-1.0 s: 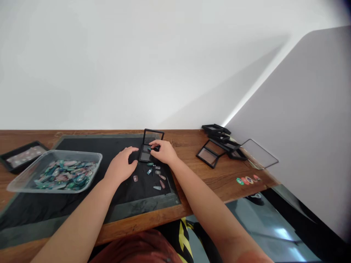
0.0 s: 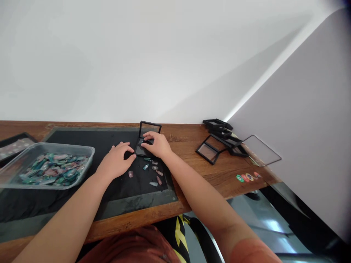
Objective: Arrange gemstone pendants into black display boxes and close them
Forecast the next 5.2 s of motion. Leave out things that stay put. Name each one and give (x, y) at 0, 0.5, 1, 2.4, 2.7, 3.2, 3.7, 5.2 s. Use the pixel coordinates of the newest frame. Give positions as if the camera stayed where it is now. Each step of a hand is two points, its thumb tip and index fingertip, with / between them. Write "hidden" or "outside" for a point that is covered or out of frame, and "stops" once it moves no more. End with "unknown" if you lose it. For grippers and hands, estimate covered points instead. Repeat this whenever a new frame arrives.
dark blue-green gemstone piece: hidden (132, 154) (136, 144) (146, 144) stops
wide pink gemstone piece: (131, 174) (131, 174) (131, 174) (131, 174) (131, 174) (131, 174) (131, 174) (138, 155)
left hand: (133, 155)/(133, 155) (130, 153)/(129, 156) (133, 144)/(133, 146) (135, 153)/(133, 152) (137, 155)/(129, 158) (128, 185)/(130, 175) (133, 179)/(130, 174) (138, 155)/(134, 158)
right hand: (142, 145)/(142, 137) (142, 146)/(142, 136) (136, 145)/(136, 145) (147, 146)/(147, 145) (148, 149)/(149, 143) (147, 145)/(148, 143) (149, 146)/(145, 146) (145, 145)/(144, 134)

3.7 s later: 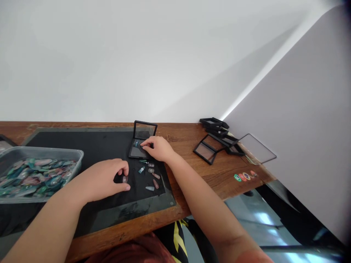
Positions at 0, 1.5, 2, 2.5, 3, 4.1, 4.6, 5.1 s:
wide pink gemstone piece: (125, 179) (132, 157) (130, 145) (139, 142) (143, 144) hidden hidden (144, 144)
left hand: (127, 184)/(124, 179) (133, 158)/(127, 161) (132, 146)/(130, 143) (138, 154)/(127, 164) (139, 172)/(136, 173) (140, 171)/(140, 169) (140, 166)/(140, 165) (139, 165)/(138, 168)
right hand: (144, 147)/(140, 147) (140, 146)/(139, 134) (130, 158)/(127, 143) (138, 146)/(136, 139) (142, 148)/(142, 142) (145, 145)/(144, 142) (147, 146)/(143, 144) (147, 161)/(144, 159)

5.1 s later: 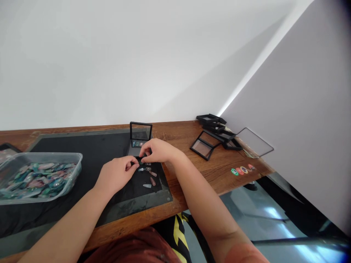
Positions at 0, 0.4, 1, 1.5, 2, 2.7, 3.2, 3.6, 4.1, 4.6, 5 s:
dark green gemstone piece: (140, 160) (140, 161) (135, 153) (131, 149) (145, 143) stops
left hand: (136, 164)/(137, 167) (136, 164)/(136, 163) (137, 156)/(134, 159) (134, 150)/(132, 155) (140, 163)/(136, 162) (140, 171)/(139, 168) (140, 169)/(139, 170) (140, 169)/(138, 171) (139, 171)/(136, 172) stops
right hand: (144, 160)/(142, 158) (144, 164)/(141, 161) (137, 154)/(137, 151) (132, 154)/(130, 146) (147, 147)/(144, 141) (147, 150)/(145, 144) (146, 149)/(146, 146) (145, 149)/(146, 146) (148, 161)/(145, 160) (146, 163)/(144, 162) (146, 162)/(143, 163)

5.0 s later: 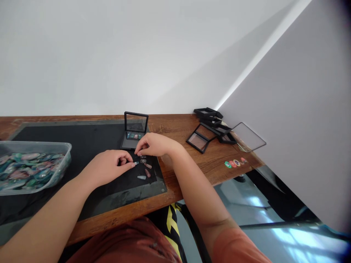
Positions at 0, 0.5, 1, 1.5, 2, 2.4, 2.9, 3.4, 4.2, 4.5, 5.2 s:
dark glittery gemstone piece: (139, 155) (139, 155) (139, 155) (139, 155) (139, 155) (138, 158) (137, 158) (137, 159) (129, 143) (126, 139) (145, 134)
left hand: (134, 163)/(130, 165) (133, 157)/(137, 157) (137, 157)/(141, 153) (138, 156)/(138, 155) (138, 157)/(136, 159) (135, 161)/(136, 158) (133, 161)/(132, 155) (136, 163)/(134, 158) (133, 147)/(129, 151) (130, 141)/(126, 148) (136, 155)/(134, 152)
right hand: (140, 154)/(137, 155) (153, 149)/(151, 150) (152, 148)/(149, 148) (149, 155)/(147, 154) (147, 157)/(143, 156) (144, 158)/(138, 157) (142, 156)/(138, 158) (141, 159)/(137, 159) (130, 144)/(130, 142) (127, 148)/(123, 137) (145, 138)/(143, 131)

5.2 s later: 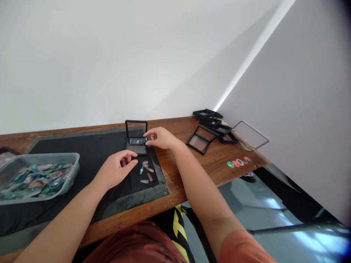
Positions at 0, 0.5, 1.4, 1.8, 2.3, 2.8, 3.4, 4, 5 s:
light blue gemstone piece: (141, 171) (141, 171) (141, 171) (141, 171) (141, 171) (141, 171) (141, 171) (141, 171) (140, 164)
left hand: (138, 160)/(136, 158) (133, 158)/(132, 156) (133, 159)/(132, 157) (133, 157)/(131, 157) (132, 156)/(131, 157) (134, 157)/(133, 159) (135, 159)/(134, 161) (137, 161)/(135, 160) (140, 164)/(136, 165)
right hand: (146, 143)/(144, 137) (142, 149)/(140, 142) (140, 146)/(139, 141) (135, 144)/(137, 139) (129, 144)/(133, 141) (130, 144)/(136, 141) (131, 143)/(135, 139) (132, 143)/(136, 140) (135, 149)/(135, 147)

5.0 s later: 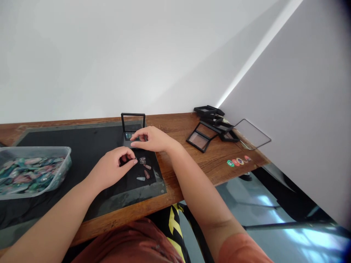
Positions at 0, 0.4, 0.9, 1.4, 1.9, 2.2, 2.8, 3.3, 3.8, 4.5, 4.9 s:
light blue gemstone piece: (136, 160) (126, 144) (126, 143) (127, 143) (126, 142) (126, 142) (126, 142) (126, 142) (126, 142) hidden hidden
long gray-blue gemstone piece: (141, 178) (141, 178) (141, 178) (141, 178) (141, 178) (141, 178) (143, 179) (140, 170) (129, 149) (124, 143) (122, 141)
left hand: (137, 160)/(133, 161) (130, 144)/(124, 142) (130, 145)/(120, 136) (140, 171)/(127, 171) (143, 173)/(136, 171) (139, 184)/(137, 178) (142, 179)/(140, 179) (140, 169)/(135, 174) (127, 149)/(127, 150) (121, 144)/(122, 141) (123, 145)/(121, 139)
right hand: (132, 145)/(132, 142) (132, 149)/(126, 143) (128, 148)/(124, 140) (126, 146)/(128, 141) (128, 145)/(129, 140) (141, 153)/(143, 149) (145, 161)/(145, 161) (141, 155)/(143, 155) (139, 155)/(142, 154) (126, 146)/(125, 144) (126, 142)/(122, 142)

